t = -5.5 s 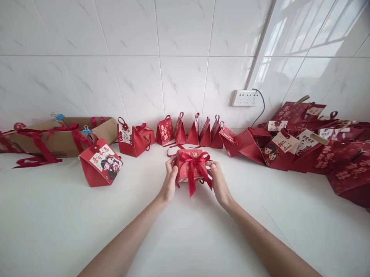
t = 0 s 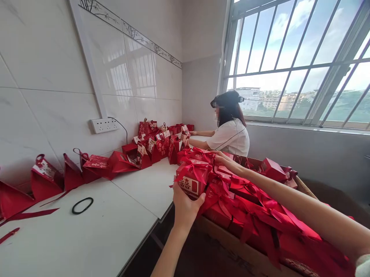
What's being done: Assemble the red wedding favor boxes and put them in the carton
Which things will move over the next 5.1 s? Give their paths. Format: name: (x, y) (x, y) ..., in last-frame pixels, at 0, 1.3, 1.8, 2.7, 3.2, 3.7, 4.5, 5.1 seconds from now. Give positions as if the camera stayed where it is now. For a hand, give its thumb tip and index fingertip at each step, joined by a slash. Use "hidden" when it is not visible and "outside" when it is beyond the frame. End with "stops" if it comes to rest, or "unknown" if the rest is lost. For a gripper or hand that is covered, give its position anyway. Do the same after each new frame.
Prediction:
red triangular favor box with bride and groom picture: hidden hidden hidden hidden outside (52, 240) (33, 271) (31, 269)
left hand: (201, 192)/(181, 176) (201, 193)/(182, 178) (175, 207)/(160, 184) unknown
right hand: (212, 158)/(209, 153) (211, 155)/(209, 155) (222, 147)/(219, 142) outside outside (58, 212)/(64, 211) (40, 237)/(47, 228) (46, 236)/(40, 232)

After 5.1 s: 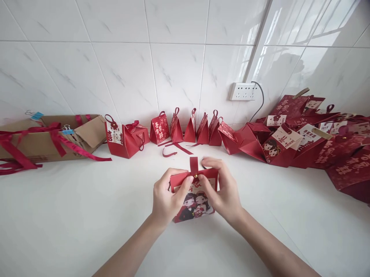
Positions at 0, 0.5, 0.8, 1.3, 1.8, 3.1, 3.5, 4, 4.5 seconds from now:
red triangular favor box with bride and groom picture: (194, 195) (196, 188) (194, 218) (193, 220) (197, 217) (201, 220) (200, 219) (262, 192) (207, 182)
left hand: (188, 176)/(186, 177) (181, 180)/(187, 170) (192, 169)/(190, 168) (190, 172)/(184, 184) (195, 183)/(194, 181) (192, 179)/(188, 170) (192, 177)/(186, 172) (185, 178)/(204, 174) (194, 176)/(194, 160)
right hand: (203, 175)/(203, 169) (203, 168)/(201, 172) (197, 178)/(200, 186) (194, 187)/(197, 193) (198, 179)/(203, 189) (199, 177)/(202, 186) (199, 175)/(204, 185) (220, 149)/(203, 157) (225, 151)/(218, 154)

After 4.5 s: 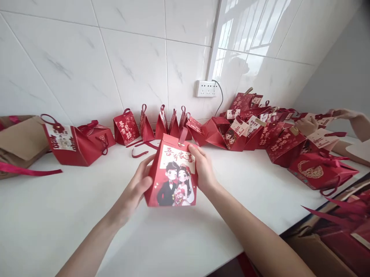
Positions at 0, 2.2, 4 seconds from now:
red triangular favor box with bride and groom picture: (173, 175) (174, 166) hidden
left hand: (157, 173)/(161, 156) (151, 166)/(167, 165) (333, 229)/(304, 206)
right hand: (188, 144)/(184, 148) (181, 149)/(177, 148) unknown

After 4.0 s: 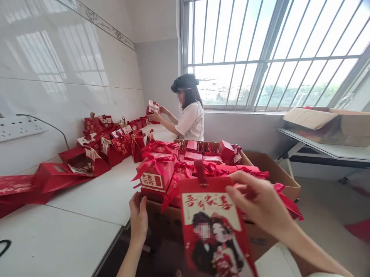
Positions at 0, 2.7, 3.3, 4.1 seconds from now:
red triangular favor box with cream top and cartoon couple: (92, 162) hidden (45, 188) outside
left hand: (144, 195)/(139, 192) outside outside unknown

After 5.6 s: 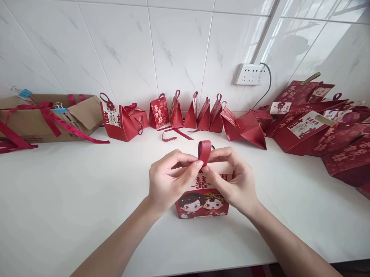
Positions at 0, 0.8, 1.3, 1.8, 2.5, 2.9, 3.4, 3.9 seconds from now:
red triangular favor box with cream top and cartoon couple: (202, 191) (201, 188) (202, 165) (204, 160) (195, 155) (198, 149) (197, 152) (213, 156)
left hand: (199, 161)/(198, 167) (196, 161)/(193, 160) (174, 139)/(192, 142) (194, 158)/(207, 144) (184, 143)/(192, 146) (178, 144)/(186, 145) (180, 155)/(187, 151) (192, 155)/(184, 141)
right hand: (205, 165)/(208, 161) (206, 159)/(210, 148) unknown

